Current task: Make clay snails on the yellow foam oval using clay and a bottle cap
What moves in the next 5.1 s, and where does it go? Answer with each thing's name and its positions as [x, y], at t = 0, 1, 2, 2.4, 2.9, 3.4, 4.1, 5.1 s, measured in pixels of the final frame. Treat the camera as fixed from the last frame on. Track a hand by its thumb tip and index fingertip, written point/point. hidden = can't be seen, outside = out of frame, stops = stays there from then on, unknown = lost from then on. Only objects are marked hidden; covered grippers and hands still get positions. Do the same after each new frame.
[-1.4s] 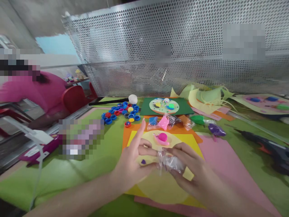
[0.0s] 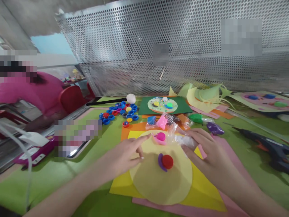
plastic bag of white clay: [186, 141] [172, 163] [176, 199] [171, 195] [194, 129] [199, 127] stops
small piece of purple clay: hidden hidden hidden hidden [156, 152] [159, 148] [156, 139] [156, 142]
left hand: [144, 158]/[151, 136] [155, 165]/[146, 176] [160, 178]/[153, 188] [165, 177]/[157, 188] [158, 154]/[162, 141] [163, 150]/[156, 119] [155, 142]/[151, 127] [155, 139]/[153, 127]
right hand: [184, 144]/[181, 138] [176, 171]/[171, 162] [164, 174]/[173, 185] [165, 176]/[172, 188] [202, 117]/[196, 114] [159, 153]/[164, 154] [159, 141]/[155, 139] [164, 151]/[159, 143]

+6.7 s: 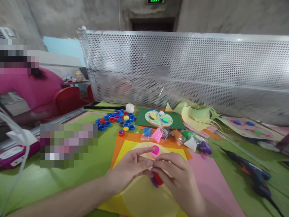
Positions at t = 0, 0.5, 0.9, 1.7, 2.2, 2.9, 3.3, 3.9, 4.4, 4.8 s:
small piece of purple clay: [154, 163] hidden hidden [155, 169] [154, 164] [156, 164] [155, 169] [156, 166] [156, 165] [157, 171]
left hand: [155, 160]/[157, 149] [155, 169]/[154, 154] [156, 166]/[152, 149] [156, 167]/[152, 147] [153, 160]/[149, 143] [154, 162]/[149, 141] [154, 166]/[144, 137] [156, 168]/[146, 140] [154, 160]/[146, 140] [153, 166]/[148, 139]
right hand: [156, 166]/[153, 166] [157, 169]/[151, 168] [156, 167]/[155, 170] [159, 167]/[151, 166] [162, 164]/[158, 159] [159, 165]/[154, 158] [159, 167]/[151, 163] [156, 168]/[149, 166] [159, 165]/[154, 157] [153, 171]/[152, 164]

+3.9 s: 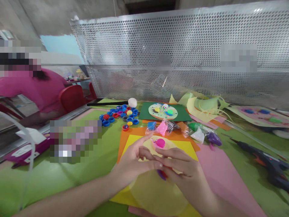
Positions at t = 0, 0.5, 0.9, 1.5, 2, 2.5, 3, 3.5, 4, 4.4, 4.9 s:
left hand: [162, 162]/[150, 134] [160, 153]/[150, 133] [159, 160]/[152, 133] [159, 152]/[157, 140] [163, 163]/[155, 138] [163, 160]/[155, 142] [161, 158]/[148, 136] [161, 157]/[150, 133] [159, 152]/[150, 133] [159, 156]/[150, 135] [162, 162]/[150, 133]
right hand: [163, 162]/[155, 160] [165, 159]/[159, 151] [159, 165]/[157, 158] [168, 158]/[157, 150] [166, 159]/[158, 152] [164, 160]/[154, 158] [167, 158]/[158, 157] [164, 160]/[157, 155] [165, 158]/[160, 149] [169, 155]/[162, 150] [167, 156]/[163, 157]

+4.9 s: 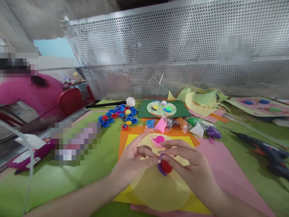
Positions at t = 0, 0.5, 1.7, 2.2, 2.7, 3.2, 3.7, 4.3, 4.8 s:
small piece of purple clay: [161, 156] hidden [155, 150] [158, 154] [150, 150] [155, 156] [156, 155] hidden hidden
left hand: [160, 159]/[149, 131] [159, 157]/[152, 135] [155, 148]/[149, 132] [158, 149]/[156, 138] [153, 143]/[156, 140] [159, 155]/[157, 138] [158, 155]/[155, 137] [155, 145]/[158, 144] [161, 160]/[160, 142]
right hand: [165, 153]/[161, 154] [165, 157]/[156, 158] [169, 153]/[165, 152] [164, 155]/[164, 159] [169, 147]/[167, 153] [175, 142]/[175, 145] [181, 148]/[183, 151] [166, 153]/[170, 154] [162, 162]/[171, 165]

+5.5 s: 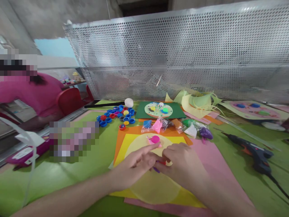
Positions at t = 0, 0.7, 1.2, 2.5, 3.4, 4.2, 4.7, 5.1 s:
left hand: [155, 157]/[160, 144] [159, 186]/[167, 151] [155, 167]/[156, 142] [159, 180]/[162, 144] [163, 185]/[165, 147] [164, 189]/[179, 164] [155, 164]/[150, 136] [156, 168]/[151, 135]
right hand: [155, 162]/[168, 166] [155, 165]/[165, 166] [159, 158]/[164, 157] [158, 162]/[162, 158] [155, 164]/[163, 164] [158, 167]/[161, 164] [159, 162]/[162, 157] [163, 157]/[154, 153]

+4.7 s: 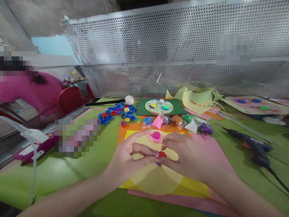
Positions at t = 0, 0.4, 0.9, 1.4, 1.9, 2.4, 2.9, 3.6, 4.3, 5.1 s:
small piece of purple clay: [157, 154] [157, 154] [156, 156] [156, 157] [158, 163] [158, 164] [159, 165] [159, 166] stops
left hand: [156, 157]/[151, 131] [157, 160]/[152, 130] [160, 164]/[155, 134] [159, 164]/[156, 135] [161, 172]/[156, 137] [162, 176]/[158, 138] [161, 177]/[158, 139] [160, 176]/[158, 139] [159, 178]/[159, 139] [159, 180]/[158, 140]
right hand: [160, 155]/[163, 151] [164, 150]/[155, 147] [162, 153]/[161, 156] [166, 152]/[155, 150] [161, 161]/[154, 165] [160, 163]/[156, 167] [161, 165]/[157, 167] [161, 163]/[156, 167] [161, 168]/[159, 169] [161, 166]/[156, 169]

